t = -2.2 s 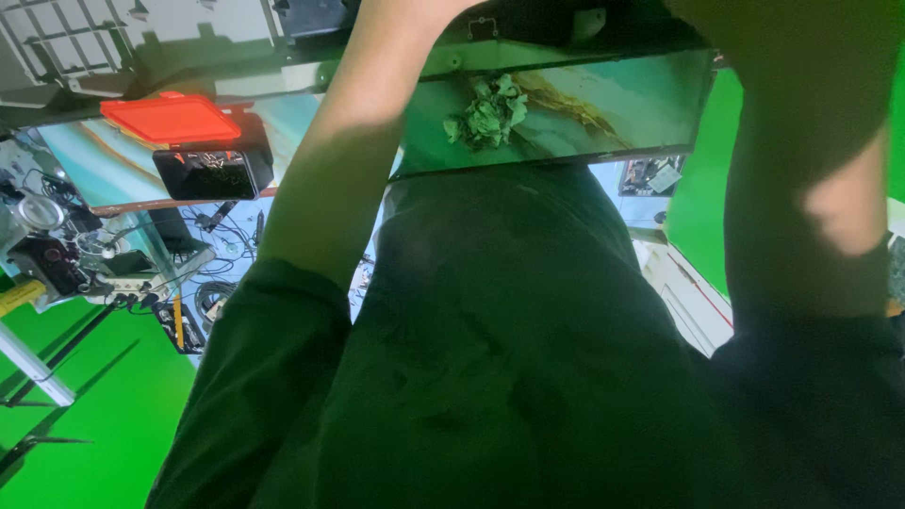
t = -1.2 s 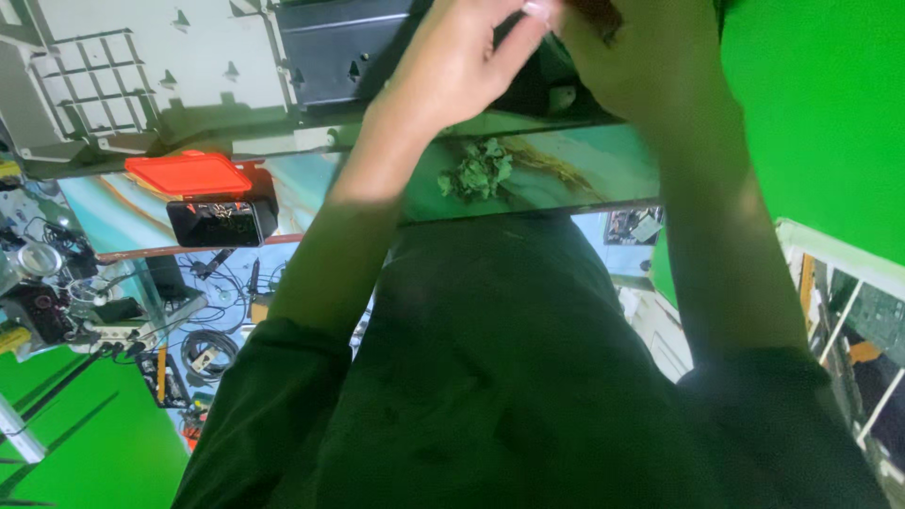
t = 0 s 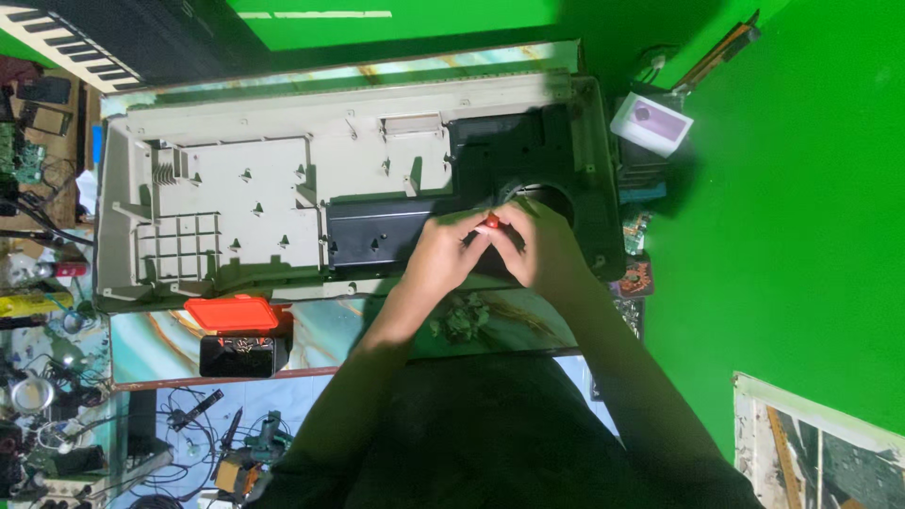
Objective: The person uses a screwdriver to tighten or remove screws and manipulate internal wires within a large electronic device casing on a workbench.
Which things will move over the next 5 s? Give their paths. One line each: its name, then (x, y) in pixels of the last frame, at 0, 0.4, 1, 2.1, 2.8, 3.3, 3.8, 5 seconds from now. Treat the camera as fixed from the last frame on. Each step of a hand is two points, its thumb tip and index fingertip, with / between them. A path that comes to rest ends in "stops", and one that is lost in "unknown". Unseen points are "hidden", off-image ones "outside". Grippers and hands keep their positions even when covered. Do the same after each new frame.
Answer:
left hand: (492, 234)/(492, 210) (489, 236)/(496, 220) (497, 228)/(504, 213) (495, 232)/(503, 216) (491, 234)/(492, 223) (498, 225)/(496, 218) (496, 231)/(501, 225) (492, 236)/(493, 230)
right hand: (487, 232)/(493, 219) (490, 232)/(484, 219) (487, 224)/(486, 202) (488, 221)/(497, 214) (487, 228)/(496, 220) (494, 224)/(504, 218) (486, 221)/(504, 218) (487, 232)/(492, 224)

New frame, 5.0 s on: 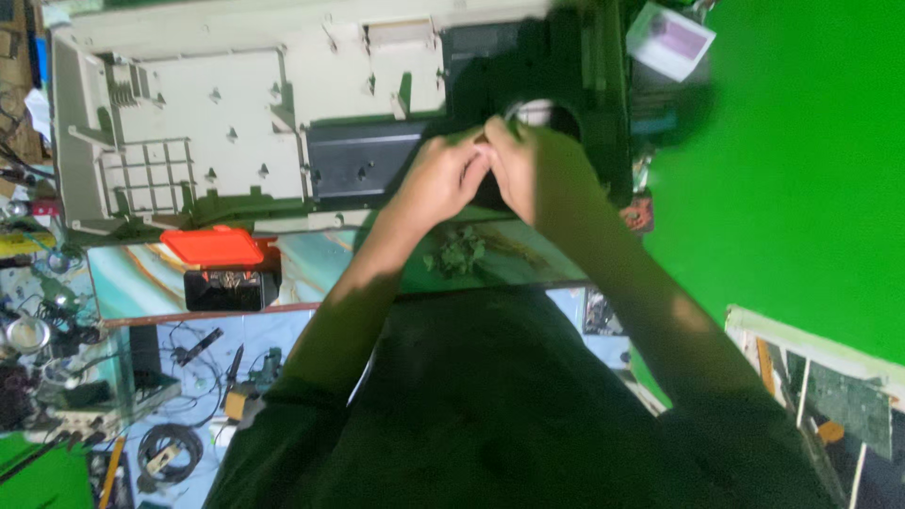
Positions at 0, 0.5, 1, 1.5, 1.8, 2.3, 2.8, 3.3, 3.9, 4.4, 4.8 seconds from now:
long screwdriver with orange handle: (484, 141) (485, 134) (491, 134) (499, 129) (490, 145) (476, 179) (420, 251) (348, 319) (267, 375) (229, 337) (187, 282)
left hand: (492, 156)/(493, 150) (490, 149)/(495, 134) (494, 150)/(497, 141) (491, 143)/(496, 125) (483, 151)/(491, 134) (388, 203)/(380, 196) (347, 267)/(337, 259) (255, 336)/(268, 328) (189, 439)/(201, 419) (174, 375)/(192, 358) (133, 303)/(157, 287)
right hand: (487, 151)/(493, 140) (487, 141)/(495, 137) (493, 145)/(498, 139) (508, 135)/(514, 133) (498, 149)/(504, 143) (511, 176)/(519, 160) (456, 255)/(453, 243) (387, 318)/(385, 305) (318, 343)/(312, 334) (285, 302)/(279, 294) (248, 267)/(244, 261)

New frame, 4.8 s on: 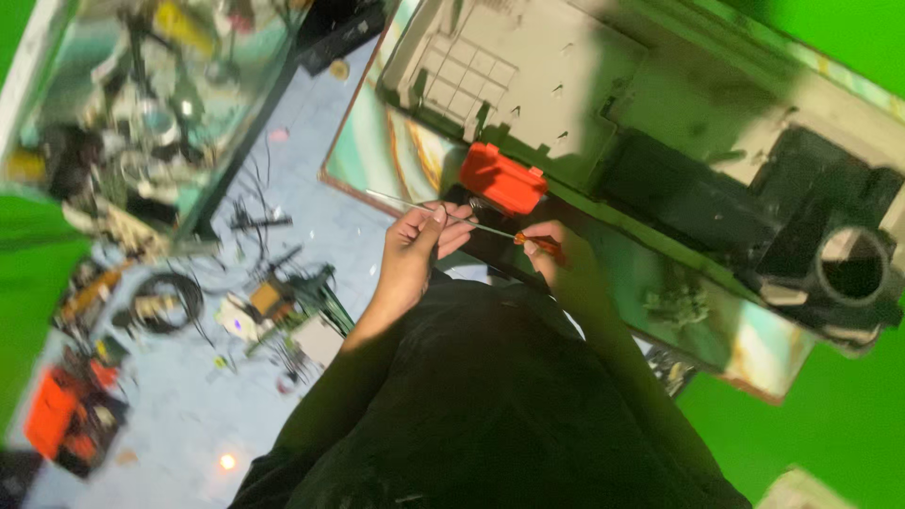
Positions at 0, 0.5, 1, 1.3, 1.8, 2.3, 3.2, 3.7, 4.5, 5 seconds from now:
long screwdriver with orange handle: (478, 226) (464, 180) (479, 171) (487, 166) (477, 160) (489, 171) (488, 165) (489, 184) (488, 177) (497, 172)
left hand: (437, 214)/(453, 212) (437, 154)/(451, 164) (454, 139)/(469, 151) (457, 132)/(469, 149) (476, 129)/(477, 146) (501, 167)/(506, 174) (499, 163)/(500, 177) (515, 183)/(500, 197) (516, 159)/(518, 173) (504, 123)/(513, 138)
right hand: (530, 251)/(525, 242) (502, 234)/(503, 217) (514, 216)/(513, 206) (521, 207)/(519, 195) (535, 207)/(538, 199) (524, 217)/(524, 222) (514, 212)/(521, 205) (512, 201)/(523, 190) (487, 201)/(494, 189) (495, 211)/(491, 209)

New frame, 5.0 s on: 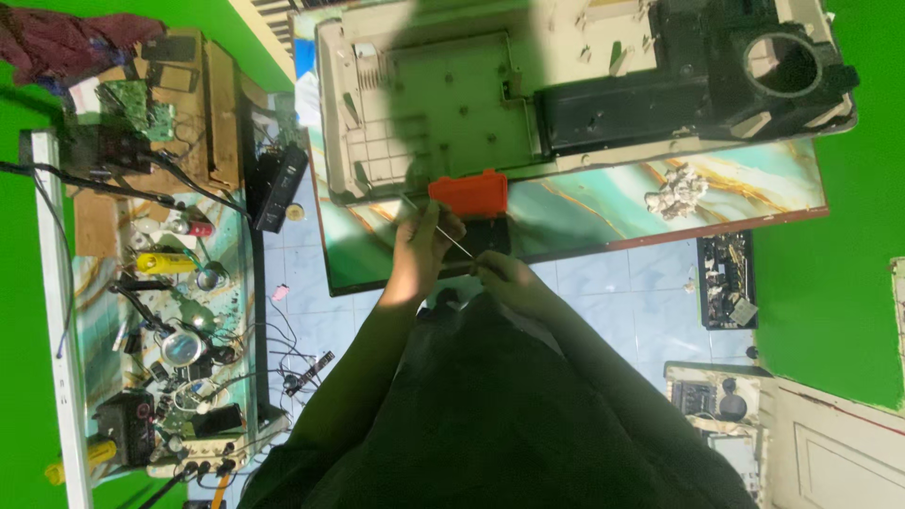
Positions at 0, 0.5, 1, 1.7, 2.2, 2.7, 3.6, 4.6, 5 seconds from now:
long screwdriver with orange handle: (455, 243) (500, 234) (500, 252) (656, 260) (693, 202) (728, 189) (833, 154) (859, 135) (850, 134)
left hand: (431, 208)/(446, 211) (401, 182)/(408, 176) (439, 209)/(447, 210) (563, 221)/(567, 217) (590, 188)/(597, 184) (610, 170)/(614, 167) (655, 165)/(654, 159) (683, 143)/(685, 135) (677, 140)/(681, 133)
right hand: (479, 272)/(474, 271) (511, 256)/(507, 256) (520, 277)/(500, 266) (678, 268)/(668, 258) (710, 224)/(701, 218) (761, 193)/(747, 198) (871, 144)/(856, 146) outside/(897, 124) (900, 129)/(893, 124)

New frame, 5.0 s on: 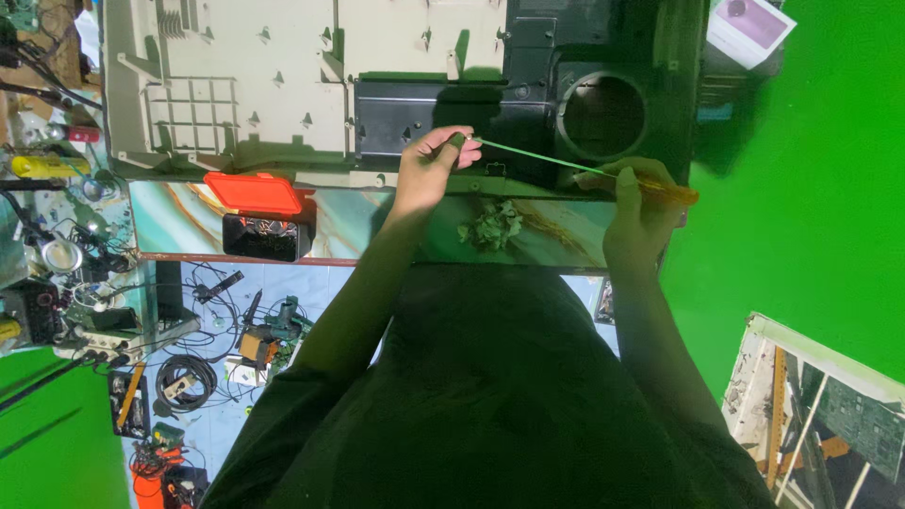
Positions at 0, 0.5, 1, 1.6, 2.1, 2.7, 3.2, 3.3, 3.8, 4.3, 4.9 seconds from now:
long screwdriver with orange handle: (587, 170) (583, 172) (583, 173) (575, 185) (579, 177) (582, 166) (583, 132) (582, 124) (573, 94) (579, 87) (565, 115)
small metal screw: (474, 139) (473, 145) (470, 145) (492, 143) hidden hidden hidden hidden hidden hidden hidden
left hand: (458, 138)/(469, 130) (464, 142)/(470, 132) (465, 144)/(470, 138) (487, 144)/(494, 135) (518, 149)/(517, 137) (522, 147)/(529, 124) (539, 101)/(546, 88) (539, 99)/(545, 85) (540, 92)/(545, 77) (537, 91)/(541, 74) (531, 107)/(538, 92)
right hand: (624, 174)/(623, 167) (617, 174)/(606, 170) (619, 175)/(608, 170) (592, 189)/(584, 189) (588, 181)/(583, 179) (584, 170)/(587, 162) (578, 143)/(584, 129) (578, 138)/(584, 122) (569, 102)/(575, 89) (566, 97)/(570, 91) (558, 135)/(563, 116)

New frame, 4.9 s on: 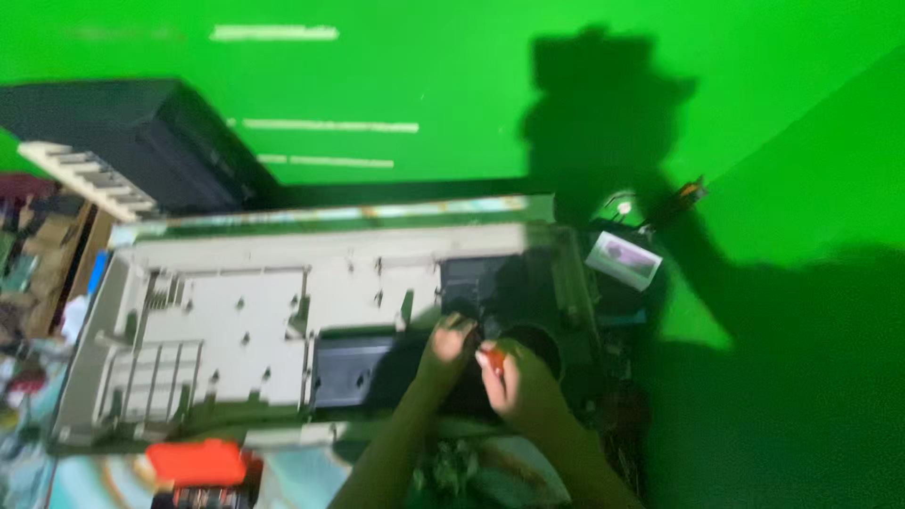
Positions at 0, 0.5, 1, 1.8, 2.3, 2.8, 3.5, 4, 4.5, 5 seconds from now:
long screwdriver with orange handle: (491, 355) (502, 359) (499, 356) (501, 351) (498, 352) (499, 352) (501, 344) (504, 335) stops
right hand: (488, 371)/(489, 356) (493, 367)/(497, 351) (497, 368)/(497, 352) (498, 360)/(499, 350) (494, 360)/(495, 351) (493, 361)/(495, 347) (496, 353)/(496, 343) (500, 342)/(498, 333) stops

